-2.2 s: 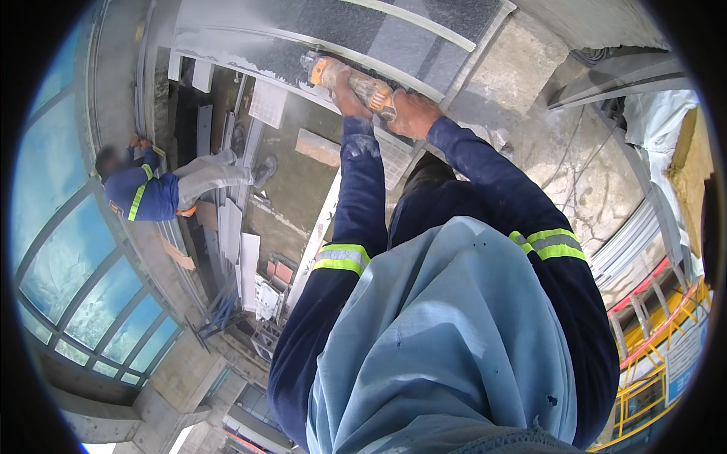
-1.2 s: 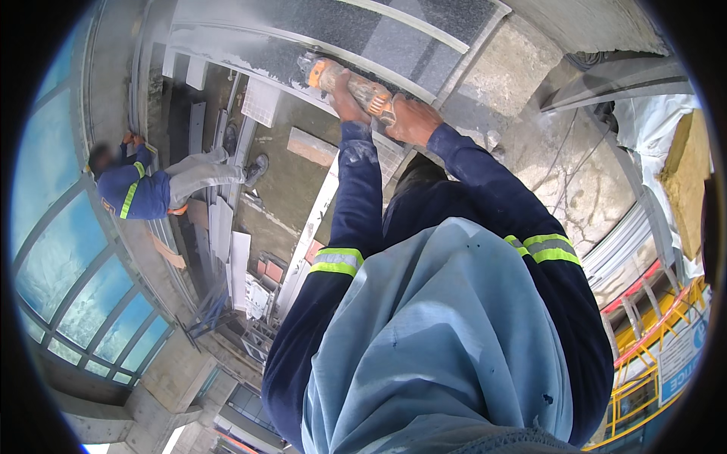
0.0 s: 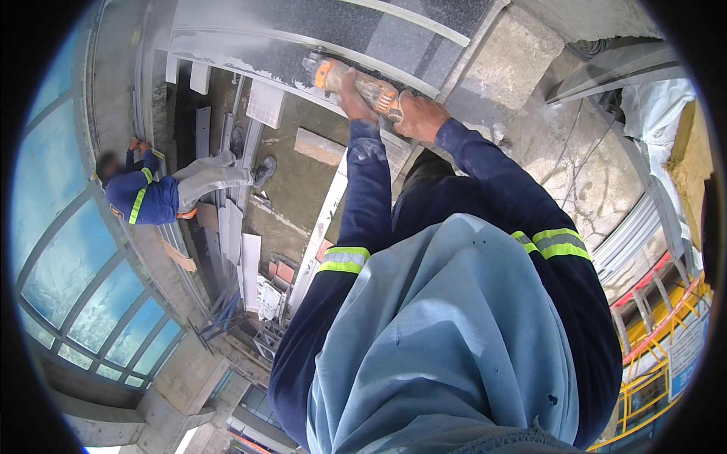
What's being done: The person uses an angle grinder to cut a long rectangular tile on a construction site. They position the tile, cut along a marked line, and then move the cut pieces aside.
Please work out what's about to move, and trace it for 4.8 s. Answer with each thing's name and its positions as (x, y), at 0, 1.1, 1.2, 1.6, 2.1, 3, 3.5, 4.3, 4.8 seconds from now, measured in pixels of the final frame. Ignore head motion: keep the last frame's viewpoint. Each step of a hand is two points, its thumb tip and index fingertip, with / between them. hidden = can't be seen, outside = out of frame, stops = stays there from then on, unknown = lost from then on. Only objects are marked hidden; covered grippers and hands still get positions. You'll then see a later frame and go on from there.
left hand: (349, 72)/(352, 70) (349, 72)/(353, 70) (353, 74)/(356, 72) (353, 73)/(356, 71) (360, 76)/(361, 74) stops
right hand: (399, 126)/(410, 107) (400, 127)/(411, 107) (404, 129)/(414, 110) (402, 127)/(412, 108) (408, 134)/(419, 113) stops

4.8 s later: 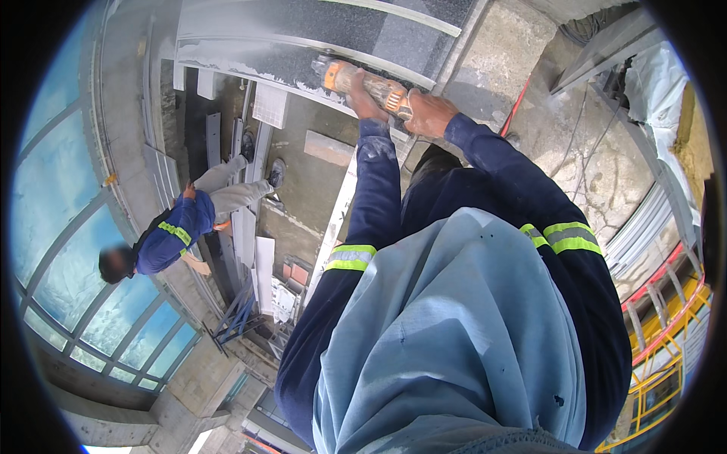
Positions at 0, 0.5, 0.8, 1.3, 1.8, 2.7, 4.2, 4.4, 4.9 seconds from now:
orange angle grinder: (367, 85) (375, 90) (369, 87) (378, 90) (373, 89) (381, 94) (380, 95) (379, 93) (378, 88)
left hand: (359, 71)/(364, 69) (366, 77)/(368, 74) (360, 72)/(364, 70) (369, 77)/(371, 74) (364, 75)/(367, 73) (372, 79)/(375, 77) (372, 81)/(375, 79) (371, 79)/(373, 78) (371, 72)/(374, 72)
right hand: (410, 124)/(419, 105) (418, 132)/(427, 111) (412, 125)/(420, 106) (421, 132)/(429, 112) (416, 129)/(424, 109) (424, 136)/(432, 115) (424, 135)/(431, 117) (422, 134)/(430, 114) (423, 127)/(433, 110)

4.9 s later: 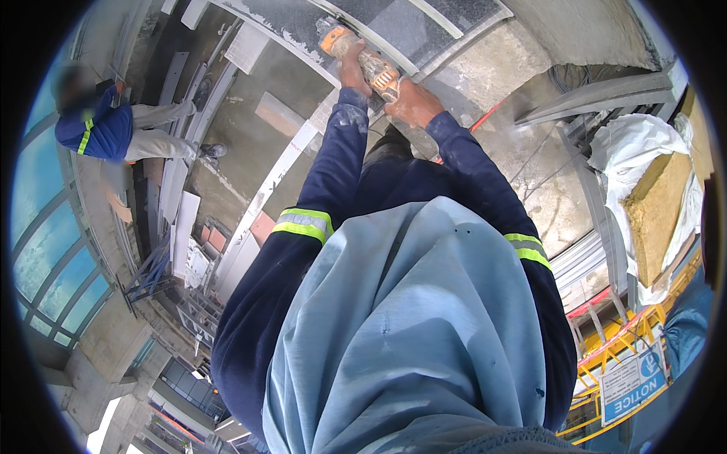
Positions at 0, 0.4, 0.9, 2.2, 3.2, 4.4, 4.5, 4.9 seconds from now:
orange angle grinder: (361, 59) (370, 65) (363, 61) (367, 66) (371, 69) (378, 74) (378, 73) (373, 69)
left hand: (361, 43)/(362, 45) (367, 47)/(367, 49) (362, 42)/(362, 45) (367, 46)/(370, 48) (369, 49)/(371, 50) (378, 55)/(379, 56) (377, 55)/(379, 55) (371, 50)/(372, 52)
right hand: (392, 108)/(405, 96) (397, 116)/(412, 104) (389, 110)/(404, 98) (396, 117)/(410, 108) (398, 121)/(413, 110) (408, 125)/(422, 113) (409, 125)/(423, 113) (402, 121)/(415, 112)

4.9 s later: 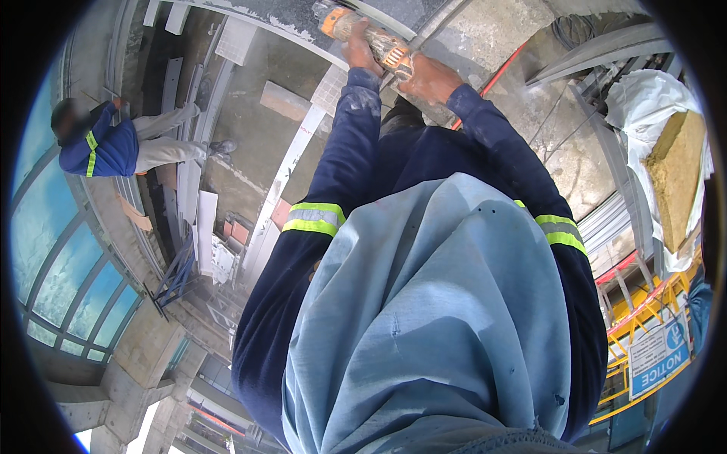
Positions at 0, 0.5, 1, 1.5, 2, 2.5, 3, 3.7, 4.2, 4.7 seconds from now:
orange angle grinder: (368, 40) (374, 44) (371, 39) (377, 45) (372, 42) (381, 46) (376, 44) (377, 46) (386, 50) (378, 45)
left hand: (362, 21)/(365, 23) (370, 24)/(372, 26) (365, 22)/(366, 24) (371, 26)/(371, 26) (365, 21)/(367, 22) (375, 28)/(377, 29) (370, 24)/(373, 26) (372, 24)/(375, 26) (381, 32)/(382, 32) (374, 25)/(378, 27)
right hand: (407, 88)/(419, 77) (410, 92)/(423, 79) (406, 86)/(419, 77) (416, 93)/(429, 84) (407, 88)/(421, 83) (419, 95)/(432, 88) (411, 94)/(425, 85) (412, 94)/(425, 82) (421, 102)/(436, 87) (414, 93)/(426, 88)

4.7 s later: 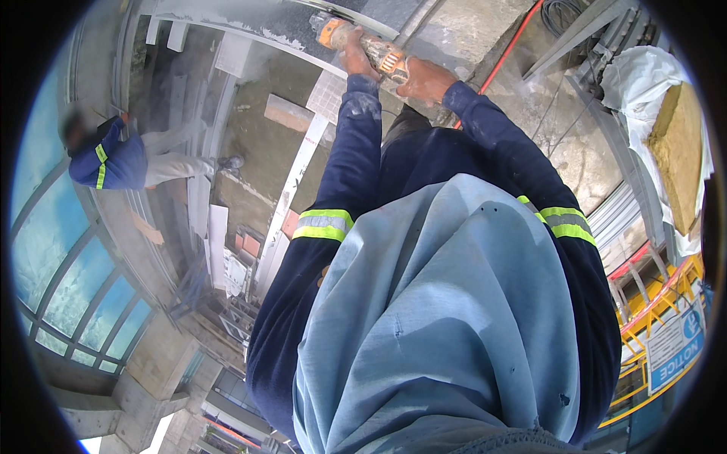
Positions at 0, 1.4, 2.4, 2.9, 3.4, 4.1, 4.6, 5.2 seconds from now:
orange angle grinder: (365, 48) (378, 55) (381, 56) (373, 52) (382, 56) (385, 58) (377, 54) (386, 61)
left hand: (359, 29)/(364, 31) (372, 37)/(373, 37) (374, 38)/(377, 38) (366, 33)/(370, 35) (375, 38)/(377, 39) (378, 41)/(380, 41) (372, 35)/(376, 37) (381, 42)/(383, 42)
right hand: (403, 90)/(415, 84) (418, 101)/(430, 89) (422, 102)/(434, 89) (411, 96)/(423, 87) (420, 104)/(432, 90) (425, 107)/(437, 91) (415, 99)/(428, 85) (428, 109)/(439, 94)

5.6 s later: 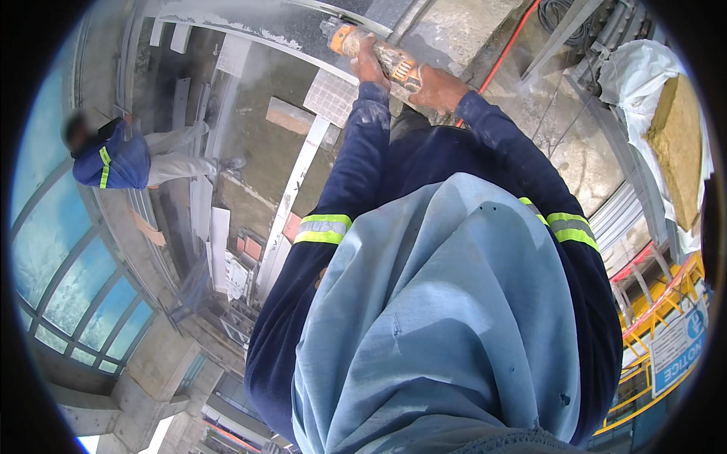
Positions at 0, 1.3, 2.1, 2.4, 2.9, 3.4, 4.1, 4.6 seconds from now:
orange angle grinder: (375, 54) (389, 63) (387, 61) (393, 65) (380, 58) (393, 65) stops
left hand: (369, 37)/(373, 37) (382, 44)/(383, 44) (380, 43)/(383, 44) (388, 48)/(390, 48) (375, 39)/(380, 41) (388, 49)/(390, 48) stops
right hand: (415, 96)/(426, 83) (429, 110)/(440, 95) (426, 106)/(437, 89) (435, 115)/(446, 101) (419, 104)/(431, 87) (435, 114)/(445, 100) (431, 112)/(443, 97) (431, 109)/(441, 92)

